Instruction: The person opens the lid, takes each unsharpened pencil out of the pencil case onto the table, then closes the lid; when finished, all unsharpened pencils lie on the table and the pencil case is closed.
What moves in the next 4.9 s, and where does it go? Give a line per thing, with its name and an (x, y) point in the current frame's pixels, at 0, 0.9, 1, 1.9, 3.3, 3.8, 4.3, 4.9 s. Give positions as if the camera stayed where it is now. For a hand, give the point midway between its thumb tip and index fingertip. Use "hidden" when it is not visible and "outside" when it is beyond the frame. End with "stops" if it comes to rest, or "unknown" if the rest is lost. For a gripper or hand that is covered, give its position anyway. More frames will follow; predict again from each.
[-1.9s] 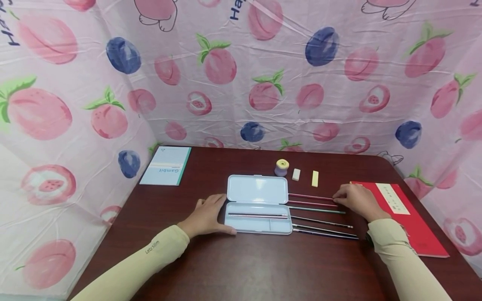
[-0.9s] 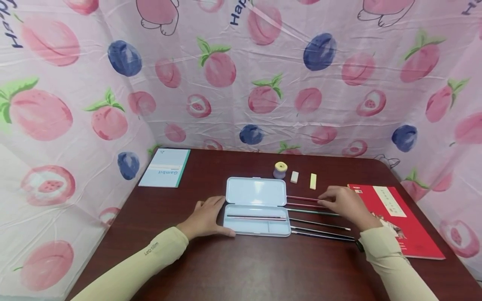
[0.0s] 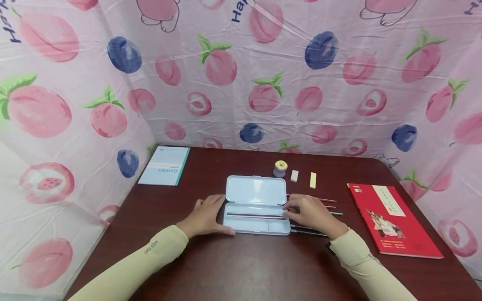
dark blue unsharpened pencil: (256, 215) (256, 215) (256, 215) (257, 215) (263, 212) (284, 217) (302, 228) (316, 242)
right hand: (288, 214) (283, 220) (283, 219) (284, 217) (293, 215) (316, 224) (335, 236) (348, 248)

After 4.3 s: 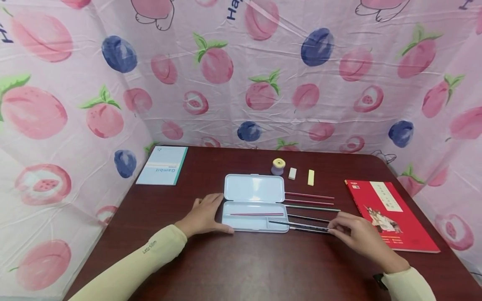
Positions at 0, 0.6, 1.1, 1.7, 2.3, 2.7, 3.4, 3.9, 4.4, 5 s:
dark blue unsharpened pencil: (300, 225) (314, 239) (318, 243) stops
right hand: (333, 232) (346, 244) (350, 250) (350, 251) (330, 233) (309, 224) (286, 213) (285, 215) (283, 216) (284, 212)

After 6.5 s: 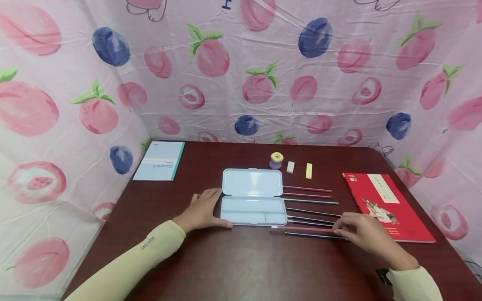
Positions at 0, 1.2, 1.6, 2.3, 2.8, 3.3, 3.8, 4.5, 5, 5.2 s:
light blue pencil case with hinged lid: (253, 197) (253, 197) (253, 197) (253, 197) (253, 197) (253, 197) (252, 197) (253, 201) (253, 209) (254, 210)
red unsharpened pencil: (304, 229) (317, 245) stops
right hand: (338, 233) (350, 252) (349, 251) (349, 251) (334, 222) (296, 177) (279, 170) (284, 182) (278, 209) (276, 209)

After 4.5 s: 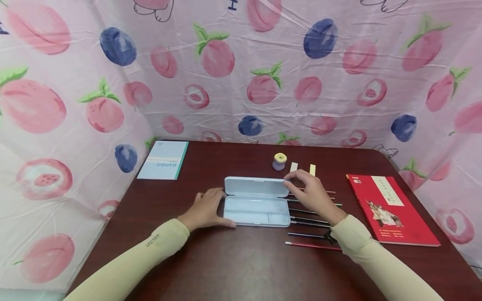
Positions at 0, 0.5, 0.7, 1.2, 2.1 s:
right hand: (288, 183) (282, 209) stops

